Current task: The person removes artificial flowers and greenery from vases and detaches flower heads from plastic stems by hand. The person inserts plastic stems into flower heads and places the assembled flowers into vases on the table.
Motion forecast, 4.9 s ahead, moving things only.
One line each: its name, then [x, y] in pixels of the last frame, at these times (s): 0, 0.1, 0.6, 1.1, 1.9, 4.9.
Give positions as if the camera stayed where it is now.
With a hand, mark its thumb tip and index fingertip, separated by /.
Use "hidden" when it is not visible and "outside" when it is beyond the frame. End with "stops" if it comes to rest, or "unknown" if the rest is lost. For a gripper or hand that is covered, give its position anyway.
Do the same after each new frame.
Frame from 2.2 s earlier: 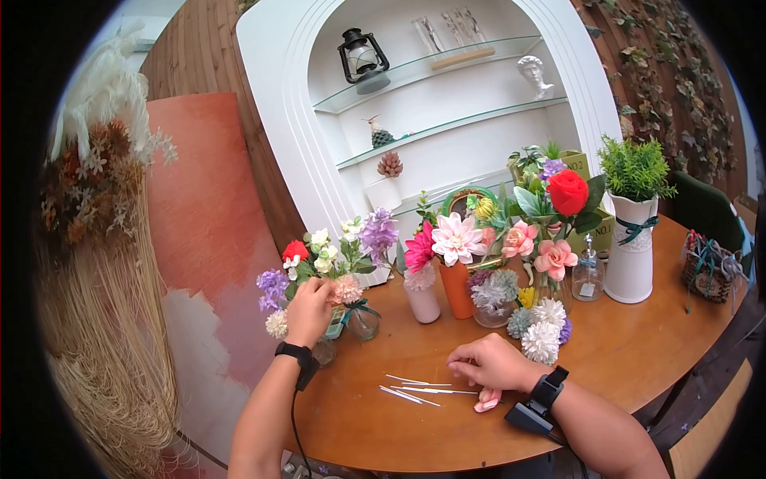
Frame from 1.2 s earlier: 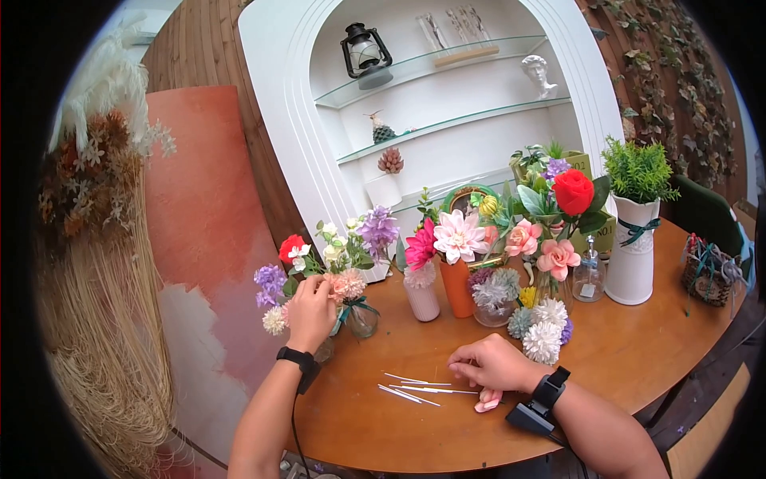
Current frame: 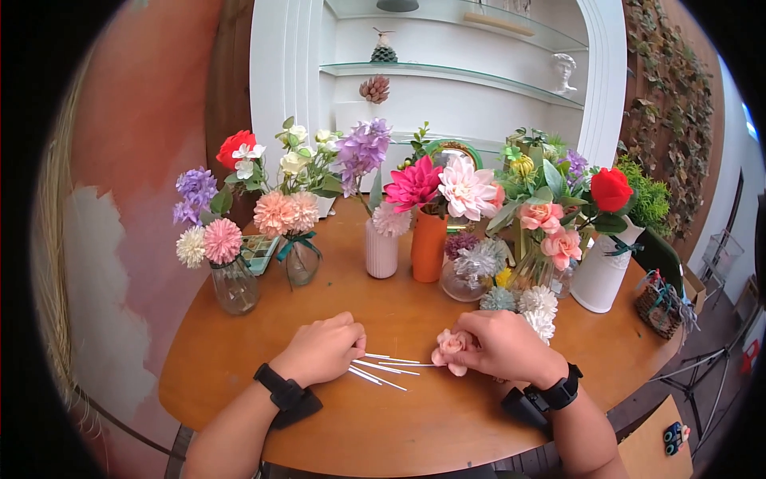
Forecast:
peach-pink rose head: [454, 351] [450, 342] [409, 343] [409, 342] [379, 315] hidden
white plastic stem: [376, 356] [374, 347] [412, 341] [434, 344] [426, 322] [415, 330]
left hand: [355, 348]/[354, 347] [357, 341]/[355, 340] [393, 345]/[390, 335] [406, 355]/[404, 337] [380, 330]/[385, 306] unknown
right hand: [453, 358]/[464, 339] [447, 346]/[463, 327] [434, 353]/[428, 319] [444, 348]/[423, 343] [453, 334]/[433, 331] [447, 349]/[426, 345]

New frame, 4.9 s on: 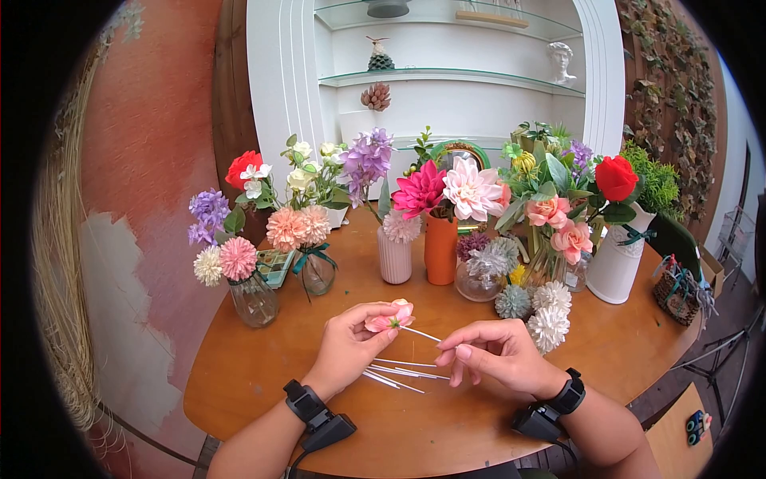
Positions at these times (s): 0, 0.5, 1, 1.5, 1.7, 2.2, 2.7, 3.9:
right hand: [458, 351]/[438, 348] [458, 351]/[438, 348] [457, 352]/[438, 349] [449, 362]/[429, 353] [446, 364]/[427, 355] [446, 359]/[428, 354] stops

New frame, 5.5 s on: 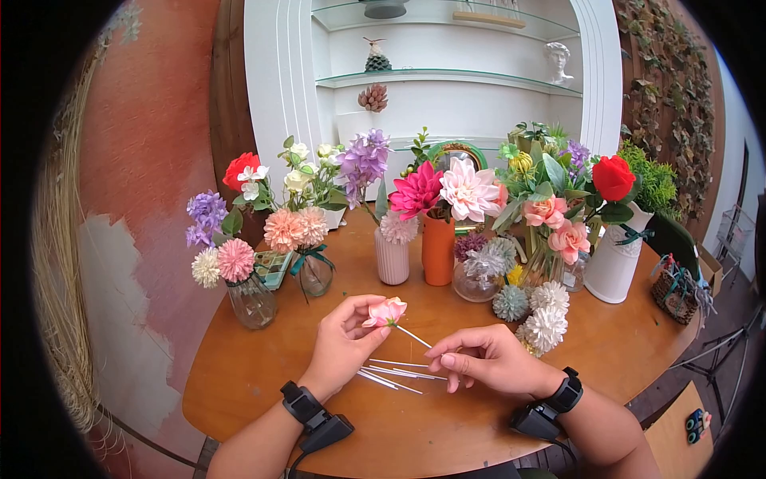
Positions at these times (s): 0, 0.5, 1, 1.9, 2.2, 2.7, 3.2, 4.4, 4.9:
peach-pink rose head: [385, 313] [386, 312] [386, 312] [385, 311] [387, 314] [380, 309] [378, 303] [391, 341] [396, 340]
white plastic stem: [418, 339] [418, 339] [418, 339] [417, 336] [418, 338] [412, 335] [417, 336] [433, 338] [433, 337]

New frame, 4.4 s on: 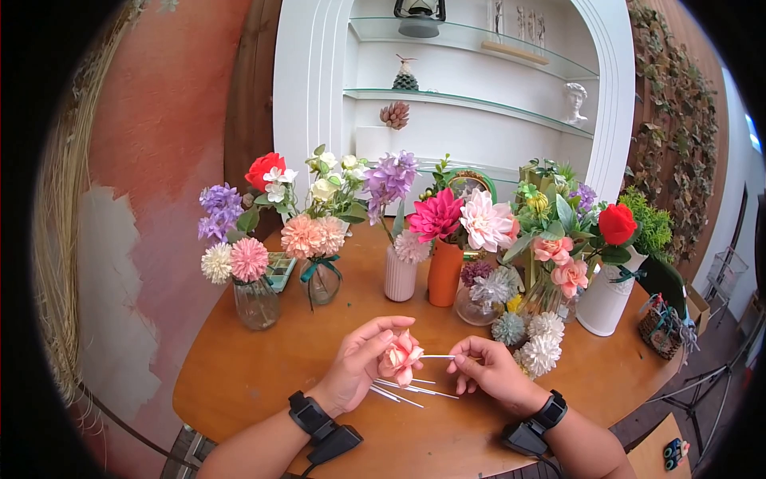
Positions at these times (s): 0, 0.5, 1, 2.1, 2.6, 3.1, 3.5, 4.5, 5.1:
peach-pink rose head: [401, 356] [407, 355] [402, 358] [401, 359] [404, 362] [400, 352] [434, 309] [404, 340] [407, 338]
white plastic stem: [438, 356] [439, 355] hidden [439, 354] [439, 354] [437, 358] [444, 349] [427, 377] [426, 380]
left hand: [388, 331]/[410, 322] [397, 355]/[413, 318] [403, 363]/[414, 322] [406, 363]/[413, 323] [410, 366]/[417, 328] [398, 349]/[411, 314] [390, 331]/[404, 335] [419, 363]/[428, 361] [420, 364]/[429, 360]

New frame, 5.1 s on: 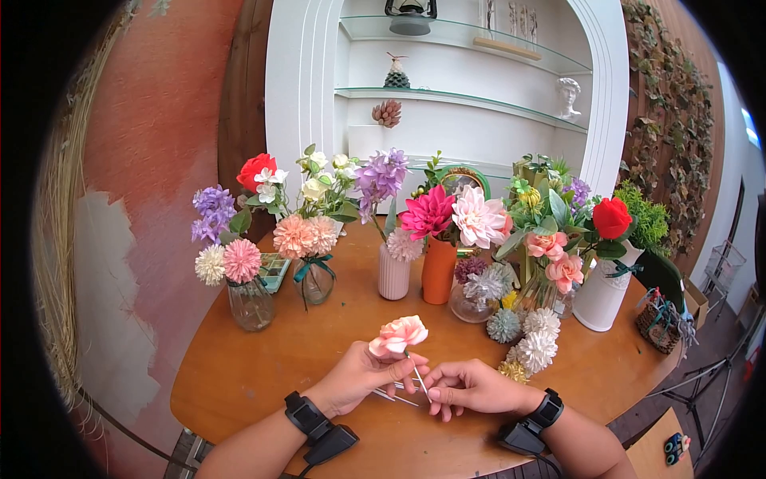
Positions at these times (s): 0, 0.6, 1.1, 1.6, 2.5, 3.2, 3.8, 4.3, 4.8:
peach-pink rose head: [400, 336] [431, 343] [436, 354] [439, 353] [468, 281] [462, 152] [463, 184] [457, 189] [459, 189]
white plastic stem: [420, 378] [399, 384] [397, 387] [398, 383] [417, 307] hidden hidden hidden hidden
left hand: [413, 363]/[423, 358] [416, 366]/[423, 367] [416, 374]/[421, 377] [417, 370]/[423, 372] [357, 312]/[372, 318] [365, 315]/[381, 318] [368, 318]/[384, 319] [367, 317]/[383, 319] [366, 325]/[381, 318]
right hand: [430, 392]/[423, 394] [445, 367]/[442, 327] [444, 368]/[440, 358] [445, 366]/[443, 358] [471, 295]/[473, 288] [451, 155]/[470, 153] [448, 188]/[463, 187] [447, 179]/[463, 182] [418, 311]/[437, 304]

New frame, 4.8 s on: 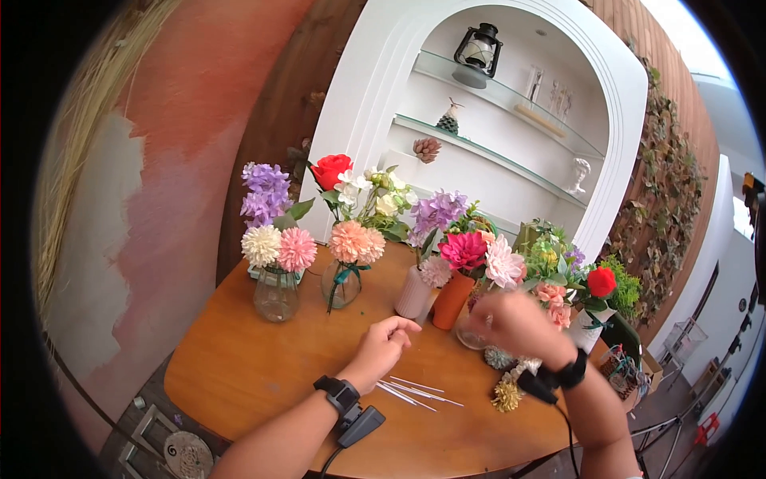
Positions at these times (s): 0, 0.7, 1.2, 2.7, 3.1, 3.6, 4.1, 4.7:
white plastic stem: [436, 398] [438, 390] [496, 325] [463, 357] [454, 355] [437, 360] [446, 356] [448, 366]
blue-green pompom flower head: [498, 357] [498, 357] hidden [434, 355] [394, 365] [387, 329] [394, 334] [402, 342]
left hand: [404, 334]/[417, 330] [411, 341]/[418, 338] [410, 342]/[417, 342] [414, 349]/[418, 341] [409, 380]/[421, 350] [401, 320]/[397, 305] [411, 329]/[414, 326] [419, 338]/[420, 332]
right hand: [468, 326]/[478, 323] [461, 393]/[464, 391] [499, 349]/[495, 338] [485, 364]/[477, 361] [477, 368]/[467, 362] [475, 376]/[459, 371] [475, 377]/[461, 368] [474, 382]/[460, 375]

